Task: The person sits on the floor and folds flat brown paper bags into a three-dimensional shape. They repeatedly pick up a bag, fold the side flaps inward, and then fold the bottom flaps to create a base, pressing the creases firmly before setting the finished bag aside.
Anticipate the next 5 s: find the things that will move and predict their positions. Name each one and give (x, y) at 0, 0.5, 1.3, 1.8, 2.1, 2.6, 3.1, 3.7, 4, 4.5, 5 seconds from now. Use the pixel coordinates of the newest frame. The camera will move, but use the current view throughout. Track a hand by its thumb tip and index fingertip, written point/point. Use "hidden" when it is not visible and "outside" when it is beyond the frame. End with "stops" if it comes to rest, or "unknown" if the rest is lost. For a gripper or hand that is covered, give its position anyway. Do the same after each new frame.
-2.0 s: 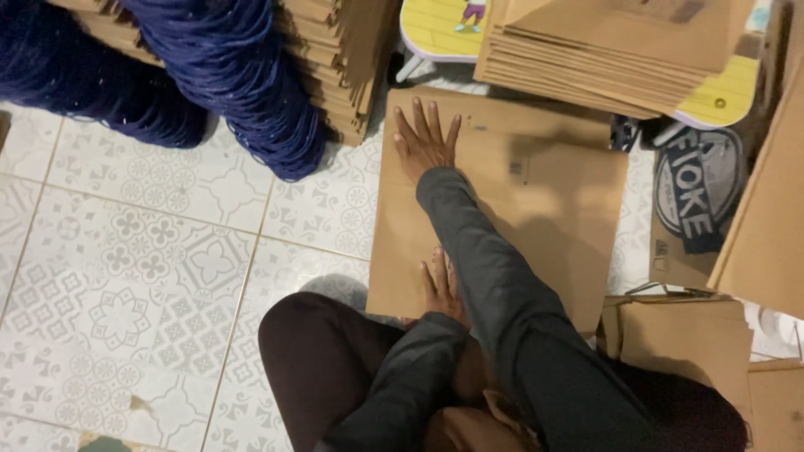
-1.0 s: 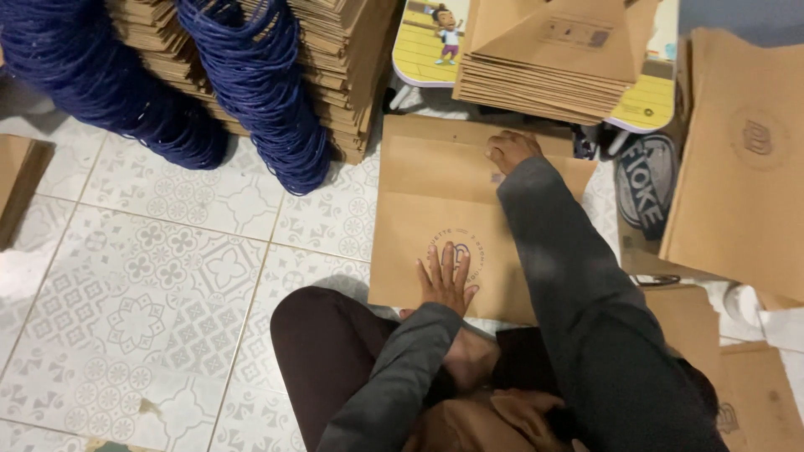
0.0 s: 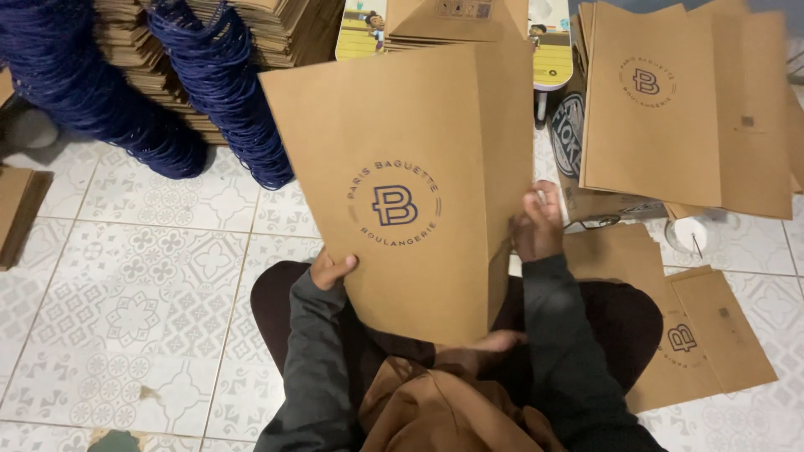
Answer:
brown paper bag with logo: (408, 195) (419, 220) (435, 207) (442, 197) (445, 193) (451, 197) (446, 199) (444, 196) (452, 176) stops
left hand: (362, 259)/(356, 228) (371, 246)/(380, 226) (390, 225)/(380, 223) (390, 205)/(384, 199) (391, 204)/(386, 197) (400, 210)/(391, 202) (400, 209)/(394, 199) (399, 210)/(396, 189) (401, 213)/(400, 192) (402, 204)/(407, 183) (406, 201)/(410, 180)
right hand: (526, 195)/(534, 189) (482, 227)/(491, 221) (496, 217)/(501, 205) (492, 200)/(500, 189) (491, 204)/(506, 182) (394, 186)/(390, 160) (395, 189)/(394, 163) (397, 177)/(390, 157) (387, 152)/(384, 134) (414, 193)/(413, 172) (416, 209)/(417, 183)

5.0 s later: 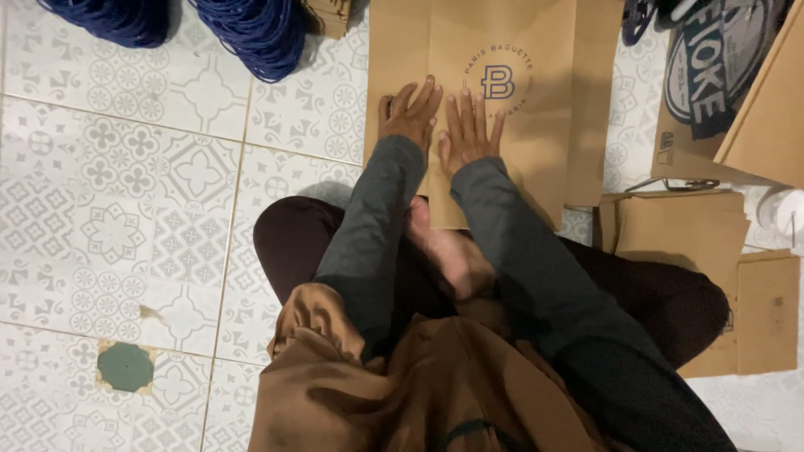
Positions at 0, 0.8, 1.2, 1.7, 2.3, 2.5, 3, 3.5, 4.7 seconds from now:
brown paper bag with logo: (500, 100) (500, 100) (500, 100) (500, 100) (500, 100) (500, 100) (495, 95) (618, 144) (660, 181)
left hand: (430, 120)/(439, 91) (461, 126)/(447, 92) (462, 126)/(451, 90) (469, 114)/(455, 78) (462, 154)/(446, 115) (454, 176)/(437, 138) (433, 180)/(413, 180) (553, 187)/(565, 47) (594, 297)/(557, 230)
right hand: (442, 137)/(449, 100) (459, 136)/(464, 116) (501, 83)/(520, 49) outside (513, 156)/(511, 125) (513, 190)/(500, 162) (537, 203)/(510, 194) (677, 225)/(699, 152) (666, 248)/(657, 216)

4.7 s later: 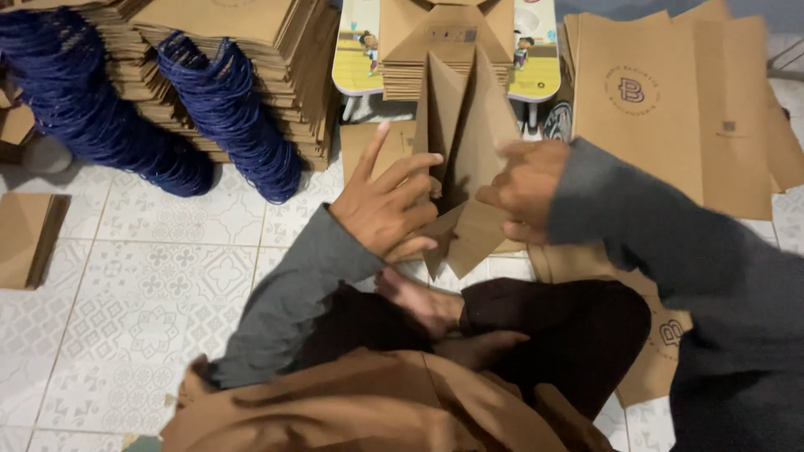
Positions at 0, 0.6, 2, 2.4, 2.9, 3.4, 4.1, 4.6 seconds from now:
brown paper bag with logo: (462, 169) (458, 149) (465, 152) (462, 139) (447, 146) (459, 137) (468, 138) (479, 156)
left hand: (444, 241)/(423, 214) (433, 176)/(440, 165) (441, 221)/(432, 219) (439, 228)/(426, 198) (449, 204)/(430, 196) (440, 192)/(432, 189) (463, 214)/(462, 201) (427, 181)/(404, 146)
right hand: (507, 220)/(500, 205) (504, 186)/(479, 150) (481, 232)/(459, 211) (456, 213)/(467, 205) (463, 204)/(470, 199) (478, 207)/(480, 198) (472, 195)/(485, 186) (477, 216)/(478, 212)

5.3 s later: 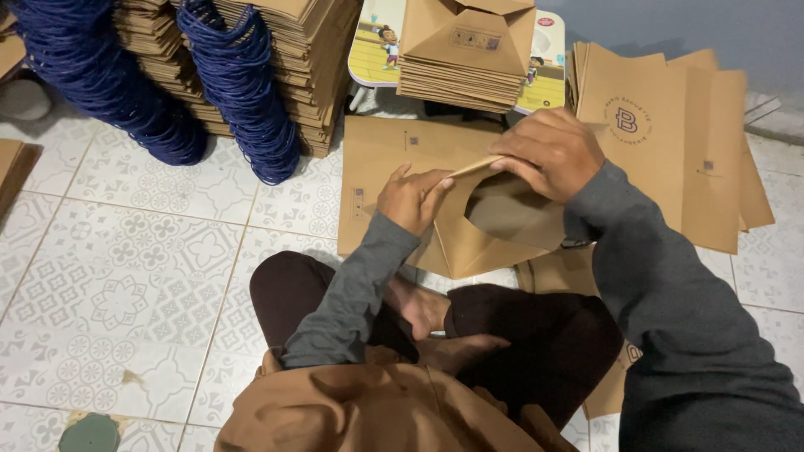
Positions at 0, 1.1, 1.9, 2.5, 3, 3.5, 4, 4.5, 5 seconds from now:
brown paper bag with logo: (496, 207) (512, 170) (491, 168) (497, 171) (492, 168) (491, 162) (505, 161) (501, 163) (505, 191)
left hand: (450, 182)/(454, 175) (498, 247)/(475, 207) (463, 192)/(457, 162) (468, 235)/(479, 205) (467, 225)/(465, 221) (456, 213)/(460, 207) (488, 242)/(490, 215) (496, 236)/(502, 226) (441, 179)/(442, 165)
right hand: (492, 164)/(491, 146) (549, 110)/(548, 71) (537, 214)/(533, 199) (507, 249)/(496, 211) (497, 235)/(495, 223) (509, 228)/(512, 219) (522, 214)/(525, 195) (514, 225)/(522, 218) (520, 258)/(507, 236)

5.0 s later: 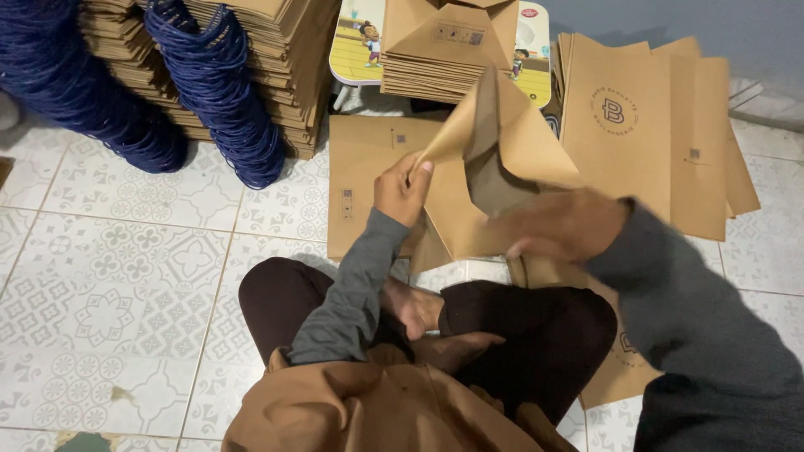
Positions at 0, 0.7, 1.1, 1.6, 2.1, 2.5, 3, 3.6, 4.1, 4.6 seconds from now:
brown paper bag with logo: (492, 176) (515, 240) (459, 191) (433, 218) (433, 222) (436, 223) (437, 222) (443, 218) (440, 214) (439, 210)
left hand: (428, 166)/(429, 152) (457, 185)/(471, 172) (424, 228)/(433, 221) (397, 257)/(393, 225) (396, 257)/(393, 242) (395, 255)/(398, 246) (394, 251)/(395, 242) (397, 230)/(386, 229) (418, 234)/(405, 209) (430, 224)/(419, 200)
right hand: (509, 241)/(495, 220) (506, 162)/(512, 165) (496, 262)/(487, 217) (472, 265)/(474, 227) (481, 265)/(471, 243) (483, 265)/(477, 245) (480, 259)/(481, 251) (481, 238)/(493, 234) (456, 241)/(465, 215) (431, 233)/(440, 206)

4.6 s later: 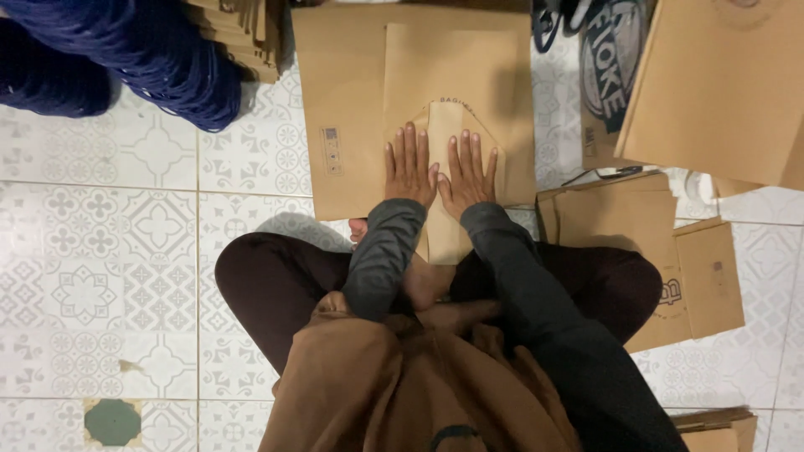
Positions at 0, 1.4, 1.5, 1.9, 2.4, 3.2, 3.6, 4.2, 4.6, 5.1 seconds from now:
brown paper bag with logo: (450, 144) (454, 128) (454, 129) (453, 130) (452, 133) (453, 132) (454, 122) stops
rectangular brown cardboard insert: (616, 213) (616, 213) (616, 213) (621, 211) (615, 209) (507, 216) (482, 167) (480, 167) (482, 167) (466, 182)
left hand: (438, 164)/(423, 132) (418, 188)/(396, 145) (417, 189)/(395, 146) (414, 190)/(392, 147) (413, 193)/(392, 150) (411, 192)/(388, 149) (413, 189)/(389, 145) (413, 189)/(389, 147) (422, 191)/(396, 149) (430, 190)/(404, 160)
right hand: (439, 175)/(451, 138) (625, 203)/(633, 182) (624, 209)/(632, 179) (630, 207)/(642, 190) (640, 192)/(644, 189) (533, 167)/(527, 146) (438, 125)/(442, 125) (447, 127)/(451, 127) (439, 133)/(442, 131) (520, 146)/(523, 137)

